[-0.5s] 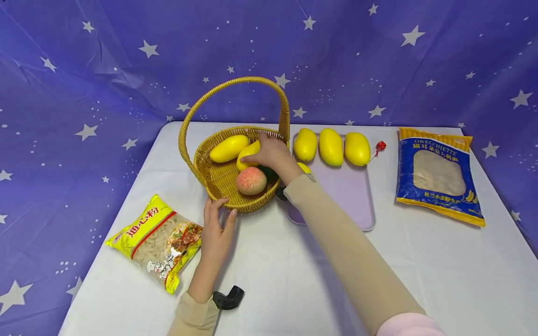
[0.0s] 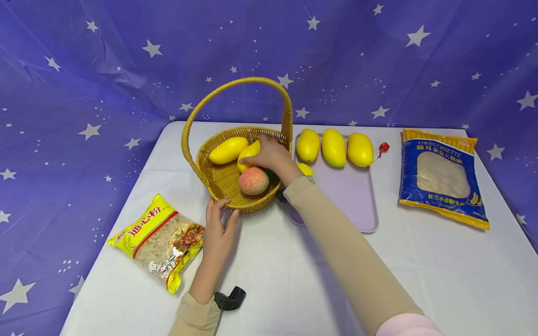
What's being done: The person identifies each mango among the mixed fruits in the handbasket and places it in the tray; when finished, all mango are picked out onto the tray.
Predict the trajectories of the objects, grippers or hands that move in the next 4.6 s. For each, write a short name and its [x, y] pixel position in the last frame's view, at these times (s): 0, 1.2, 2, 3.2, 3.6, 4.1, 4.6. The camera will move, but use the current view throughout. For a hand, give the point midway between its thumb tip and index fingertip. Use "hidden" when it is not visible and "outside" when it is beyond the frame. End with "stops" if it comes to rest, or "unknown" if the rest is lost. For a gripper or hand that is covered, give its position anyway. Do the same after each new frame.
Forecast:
yellow mango: [251, 155] [249, 151] [237, 154] [235, 164] [231, 169] [228, 172] [230, 168]
right hand: [248, 148] [245, 142] [245, 141] [235, 151] [231, 156] [226, 159] [228, 153]

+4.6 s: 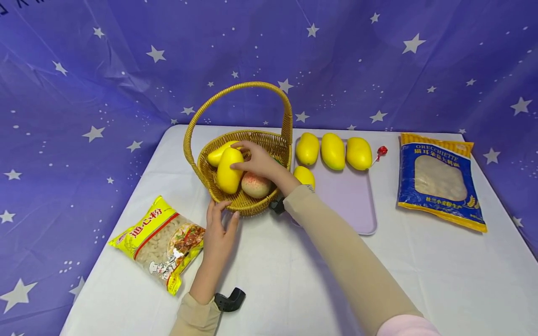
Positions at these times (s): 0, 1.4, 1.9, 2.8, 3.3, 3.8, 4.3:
yellow mango: [230, 170] [343, 185] [337, 193] [334, 191] [329, 187] stops
right hand: [229, 155] [341, 166] [335, 176] [332, 174] [334, 173] [342, 162] [308, 152]

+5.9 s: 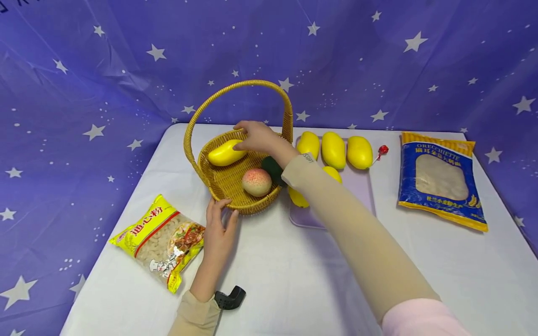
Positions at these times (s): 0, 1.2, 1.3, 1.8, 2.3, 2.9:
yellow mango: [227, 153] [225, 153] [225, 153] [222, 151] [242, 140] [344, 154]
right hand: [231, 138] [230, 150] [230, 150] [228, 149] [250, 141] [352, 160]

